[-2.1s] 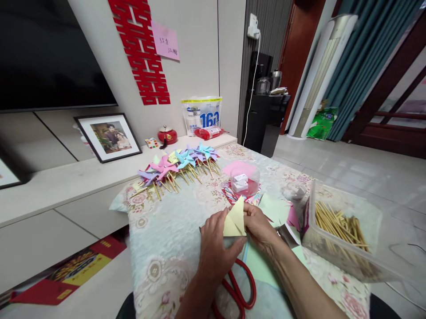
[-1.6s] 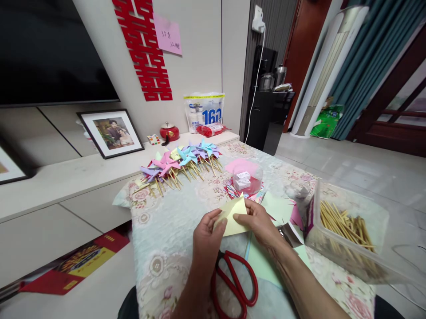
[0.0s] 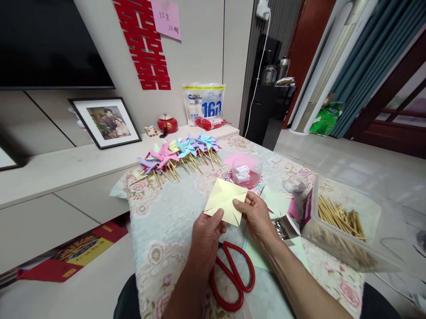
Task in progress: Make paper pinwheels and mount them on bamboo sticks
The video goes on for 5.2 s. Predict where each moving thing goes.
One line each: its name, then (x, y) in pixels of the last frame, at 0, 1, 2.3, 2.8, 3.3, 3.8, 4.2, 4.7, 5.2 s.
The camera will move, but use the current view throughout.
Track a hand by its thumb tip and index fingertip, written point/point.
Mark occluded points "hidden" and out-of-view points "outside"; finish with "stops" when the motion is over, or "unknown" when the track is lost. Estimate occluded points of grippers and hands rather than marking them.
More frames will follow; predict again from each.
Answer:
pale yellow pinwheel paper: (226, 201) (216, 198) (209, 206) (212, 204) (214, 206) (216, 206) (216, 205) (220, 213) (228, 223)
left hand: (223, 209)/(222, 209) (214, 205)/(221, 204) (215, 208)/(210, 200) (216, 208)/(211, 201) (217, 209)/(216, 205) (218, 210)/(216, 206) (220, 211)/(215, 206) (221, 213)/(218, 208) (232, 223)/(227, 216)
right hand: (233, 200)/(234, 193) (221, 219)/(215, 205) (218, 222)/(212, 226) (220, 217)/(220, 224) (222, 217)/(224, 223) (224, 217)/(226, 222) (225, 215)/(226, 222) (237, 200)/(237, 188) (232, 220)/(231, 188)

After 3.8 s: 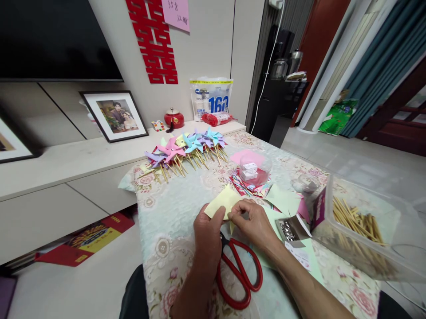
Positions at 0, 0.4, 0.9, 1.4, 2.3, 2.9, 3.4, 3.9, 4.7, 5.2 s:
pale yellow pinwheel paper: (224, 202) (224, 202) (228, 210) (236, 220) (236, 210) (229, 208) (223, 205) (227, 206) stops
left hand: (226, 206)/(223, 202) (228, 208)/(223, 202) (229, 209)/(225, 204) (240, 220)/(235, 213) (239, 215)/(237, 203) (232, 210)/(229, 203) (226, 207)/(224, 202) stops
right hand: (232, 213)/(234, 219) (233, 212)/(233, 219) (245, 197)/(246, 185) (240, 218)/(239, 185) (238, 211)/(242, 178) (236, 208)/(239, 182) (271, 192)/(262, 193) (304, 206)/(291, 205) (298, 190)/(300, 185) (298, 196)/(296, 201)

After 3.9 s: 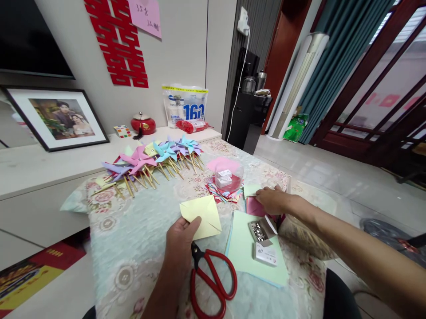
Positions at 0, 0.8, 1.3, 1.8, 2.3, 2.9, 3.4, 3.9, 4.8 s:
right hand: (271, 207)/(261, 207) (267, 193)/(268, 189) (266, 199)/(265, 204) (223, 192)/(217, 186) (212, 219)/(203, 219) (204, 225)/(199, 230) (206, 223)/(211, 231) (209, 221)/(212, 229) (210, 221)/(211, 230)

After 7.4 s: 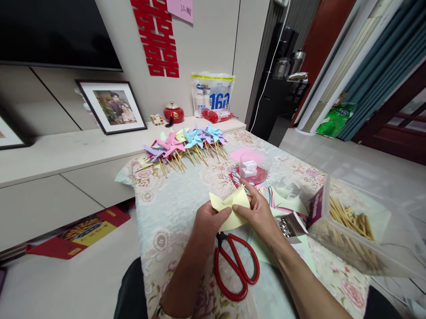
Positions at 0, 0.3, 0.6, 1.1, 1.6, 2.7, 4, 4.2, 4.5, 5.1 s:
pale yellow pinwheel paper: (231, 208) (226, 206) (224, 204) (222, 205) (223, 206) (223, 210) (223, 210) (223, 210) (231, 217) (235, 226)
left hand: (236, 208)/(233, 200) (228, 205)/(229, 199) (224, 203)/(229, 200) (226, 205)/(227, 202) (228, 207)/(228, 204) (229, 211)/(228, 207) (232, 211)/(230, 208) (232, 211)/(229, 209) (235, 219)/(236, 215) (236, 234)/(238, 229)
right hand: (234, 207)/(239, 179) (238, 201)/(237, 183) (238, 204)/(236, 184) (235, 213)/(230, 213) (232, 214)/(231, 216) (236, 211)/(235, 217) (234, 211)/(234, 217) (234, 211)/(234, 217) (246, 199)/(245, 180) (243, 228)/(227, 196)

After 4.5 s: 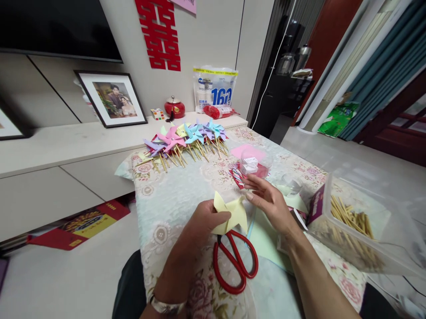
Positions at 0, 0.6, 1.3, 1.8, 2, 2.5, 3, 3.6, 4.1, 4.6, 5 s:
pale yellow pinwheel paper: (231, 213) (235, 222) (235, 218) (232, 200) (230, 199) (228, 203) (230, 204) (222, 203) stops
left hand: (234, 214)/(236, 210) (236, 229)/(237, 224) (240, 219)/(237, 213) (236, 206)/(236, 199) (236, 204)/(238, 195) (231, 203)/(233, 199) (235, 205)/(233, 198) (223, 202)/(223, 198) (225, 203)/(224, 196) stops
right hand: (246, 194)/(246, 176) (243, 223)/(227, 191) (243, 221)/(230, 187) (236, 203)/(241, 174) (234, 202)/(239, 176) (235, 202)/(238, 178) (235, 204)/(236, 178) (234, 206)/(233, 184) (234, 205)/(229, 197) (233, 215)/(228, 213) (231, 212)/(231, 217)

